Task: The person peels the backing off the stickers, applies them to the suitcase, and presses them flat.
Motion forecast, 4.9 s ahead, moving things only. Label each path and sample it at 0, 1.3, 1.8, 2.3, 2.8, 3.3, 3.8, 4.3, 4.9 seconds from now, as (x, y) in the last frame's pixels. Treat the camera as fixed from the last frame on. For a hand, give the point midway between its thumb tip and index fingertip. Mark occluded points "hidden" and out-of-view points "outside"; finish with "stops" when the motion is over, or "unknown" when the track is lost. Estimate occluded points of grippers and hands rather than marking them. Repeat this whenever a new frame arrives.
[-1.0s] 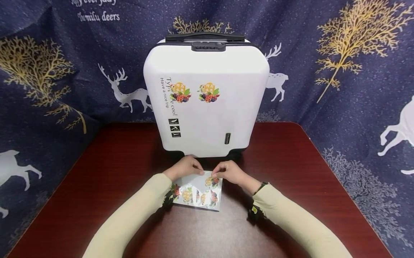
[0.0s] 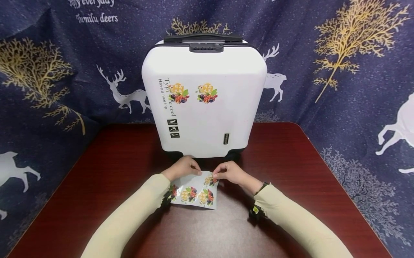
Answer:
colorful fruit sticker: (211, 180) (213, 177) (213, 172) (216, 163) (220, 150) (226, 132) (230, 123) (234, 109) (239, 102)
right hand: (212, 177) (214, 173) (217, 168) (221, 159) (225, 146) (234, 131) (238, 121) (243, 111) (249, 102)

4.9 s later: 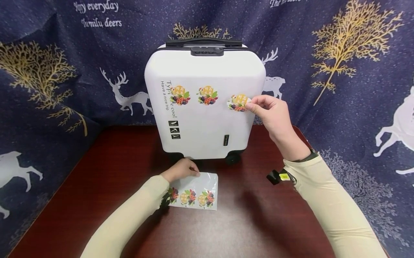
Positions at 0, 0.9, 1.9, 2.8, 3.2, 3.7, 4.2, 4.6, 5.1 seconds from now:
right hand: (248, 104) (249, 98) (244, 98) (243, 97) stops

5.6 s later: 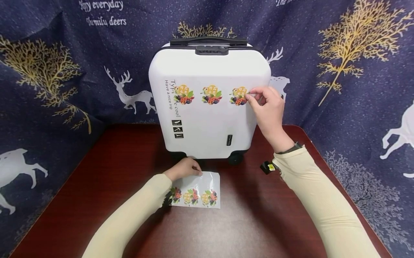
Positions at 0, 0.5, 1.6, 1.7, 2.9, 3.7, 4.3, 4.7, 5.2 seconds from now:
white sticker backing sheet: (197, 189) (197, 189) (197, 188) (197, 188) (199, 186) (200, 187) (208, 182) stops
left hand: (200, 174) (200, 174) (199, 173) (199, 173) (203, 171) (194, 173) (184, 171) (184, 178) (185, 180)
right hand: (248, 93) (247, 102) (232, 141) (227, 152) (215, 174) (220, 175) (229, 171) stops

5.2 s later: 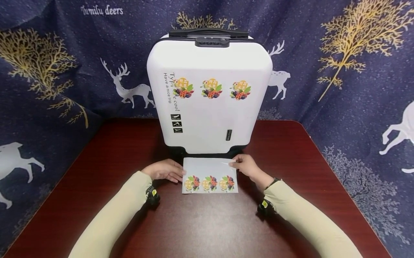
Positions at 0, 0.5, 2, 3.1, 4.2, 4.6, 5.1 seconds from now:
right hand: (231, 165) (230, 164) (204, 166) (190, 174) (185, 176) stops

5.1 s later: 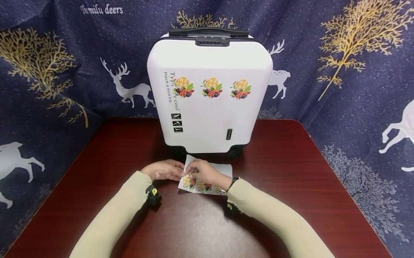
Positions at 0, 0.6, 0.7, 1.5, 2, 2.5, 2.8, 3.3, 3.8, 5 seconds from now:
colorful fruit sticker: (190, 181) (189, 182) (189, 182) (191, 185) (192, 185) (192, 187) (193, 187) (193, 187) (195, 187) (199, 179)
right hand: (186, 177) (186, 176) (186, 177) (187, 180) (188, 180) (191, 183) (191, 182) (194, 181) (196, 181) (201, 175)

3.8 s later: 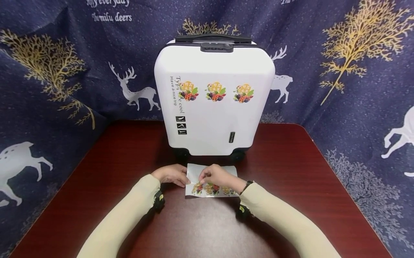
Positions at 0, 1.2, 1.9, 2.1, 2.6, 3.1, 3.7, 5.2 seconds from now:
colorful fruit sticker: (198, 188) (202, 181) (201, 161) (199, 156) (196, 141) (190, 129) (186, 122) (186, 117)
right hand: (199, 183) (204, 176) (207, 159) (205, 155) (201, 141) (196, 129) (190, 122) (190, 116)

